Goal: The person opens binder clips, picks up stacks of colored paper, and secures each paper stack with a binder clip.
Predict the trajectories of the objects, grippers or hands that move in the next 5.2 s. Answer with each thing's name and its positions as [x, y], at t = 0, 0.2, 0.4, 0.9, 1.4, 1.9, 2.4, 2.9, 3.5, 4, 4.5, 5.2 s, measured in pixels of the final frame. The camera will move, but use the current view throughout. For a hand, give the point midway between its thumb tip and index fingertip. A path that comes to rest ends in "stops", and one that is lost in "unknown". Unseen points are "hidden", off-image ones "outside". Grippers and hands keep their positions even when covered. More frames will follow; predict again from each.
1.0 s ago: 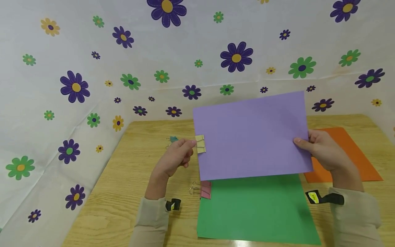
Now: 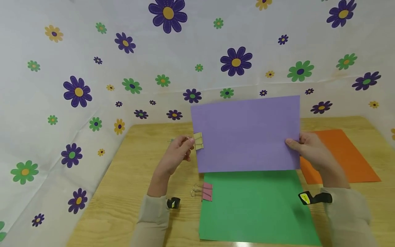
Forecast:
purple paper stack: [247, 135] [243, 133] [243, 129] [244, 125] [245, 129] [246, 133] [244, 137] [243, 139] stops
yellow binder clip: [198, 141] [196, 139] [196, 136] [199, 129] [203, 131] [207, 134] [210, 137] [209, 137] stops
left hand: [188, 139] [186, 138] [186, 135] [189, 130] [193, 131] [197, 135] [200, 138] [201, 137] [198, 133] [196, 134] [190, 136] [191, 143]
right hand: [274, 137] [270, 134] [269, 131] [268, 126] [269, 130] [267, 136] [266, 141] [267, 142] [267, 138] [267, 140] [266, 141] [269, 141]

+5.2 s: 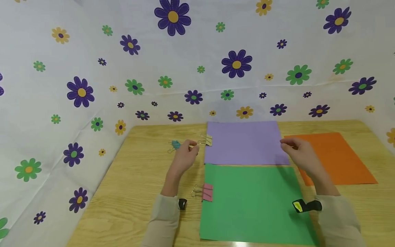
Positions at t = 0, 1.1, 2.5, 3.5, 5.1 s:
right hand: [269, 141] [290, 137] [303, 137] [307, 139] [317, 152]

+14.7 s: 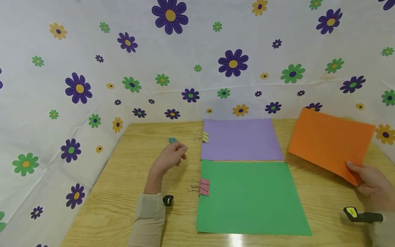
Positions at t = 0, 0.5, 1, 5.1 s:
left hand: [182, 147] [181, 147] [179, 147] [159, 133]

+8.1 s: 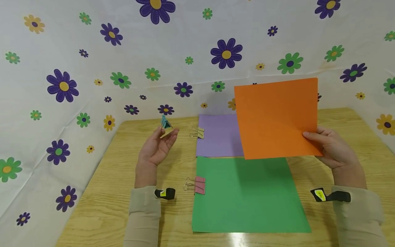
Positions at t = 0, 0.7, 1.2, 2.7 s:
orange paper stack: [278, 119] [271, 124] [266, 126] [267, 126]
teal binder clip: [166, 124] [176, 130] [178, 127] [197, 136]
left hand: [160, 128] [168, 130] [171, 130] [186, 136]
right hand: [288, 130] [282, 133] [277, 134] [278, 134]

